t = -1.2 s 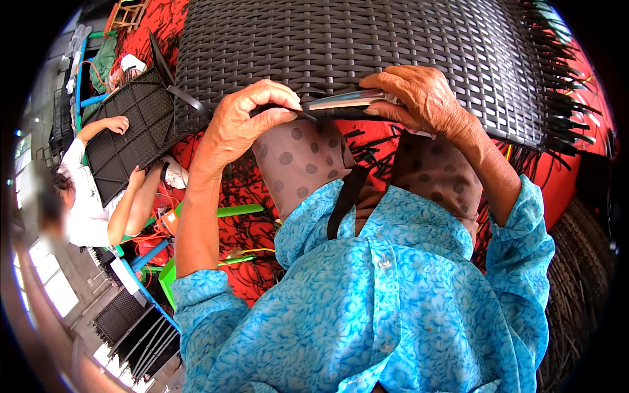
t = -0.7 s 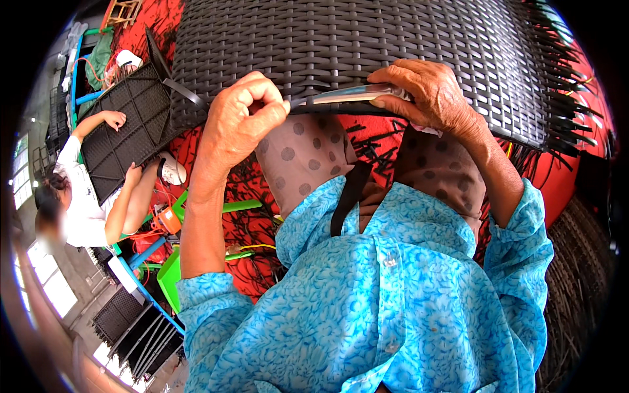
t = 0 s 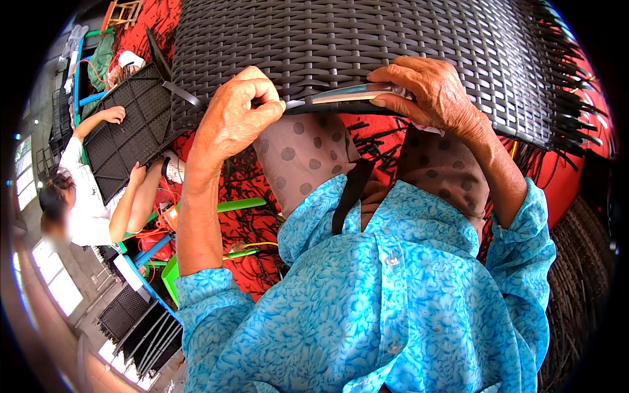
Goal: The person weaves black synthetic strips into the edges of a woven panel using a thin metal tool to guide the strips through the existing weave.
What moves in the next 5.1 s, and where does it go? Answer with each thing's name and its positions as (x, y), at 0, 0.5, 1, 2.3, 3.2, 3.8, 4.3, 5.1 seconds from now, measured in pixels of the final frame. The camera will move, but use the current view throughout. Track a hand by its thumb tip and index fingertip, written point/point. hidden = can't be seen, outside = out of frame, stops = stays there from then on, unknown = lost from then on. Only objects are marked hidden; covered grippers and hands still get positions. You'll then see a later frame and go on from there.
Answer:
thin metal weaving tool: (356, 92) (359, 98) (380, 107) (431, 99) (416, 129) (423, 123) (412, 117) (415, 118)
black synthetic strip: (294, 103) (303, 103) (322, 103) hidden (322, 72) (351, 106) (356, 108) (333, 101)
left hand: (279, 104)/(267, 108) (290, 103)/(280, 104) (307, 106)/(295, 101) (359, 74)/(362, 77) (330, 88)/(319, 89) (341, 94)/(346, 87) stops
right hand: (380, 97)/(378, 75) (387, 108)/(384, 82) (404, 124)/(406, 96) (454, 124)/(460, 103) (453, 150)/(447, 127) (461, 148)/(454, 117) (436, 126)/(437, 108) (447, 136)/(440, 111)

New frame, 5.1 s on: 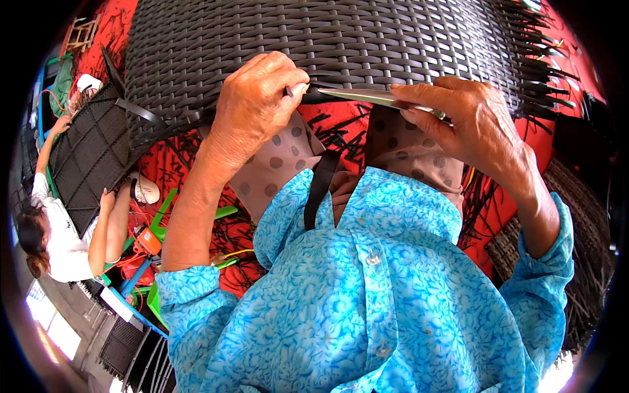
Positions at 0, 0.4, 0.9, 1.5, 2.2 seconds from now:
thin metal weaving tool: (378, 97) (362, 98) (348, 87) (328, 83) (331, 81)
black synthetic strip: (289, 91) (268, 80) hidden hidden (290, 97)
left hand: (299, 82)/(298, 78) (296, 79)/(299, 76) (285, 93)/(283, 83) (296, 89)/(282, 94) (285, 107)/(272, 112)
right hand: (415, 111)/(404, 87) (399, 121)/(384, 89) (385, 80)/(385, 67) (355, 69)/(361, 56) (355, 69)/(360, 55)

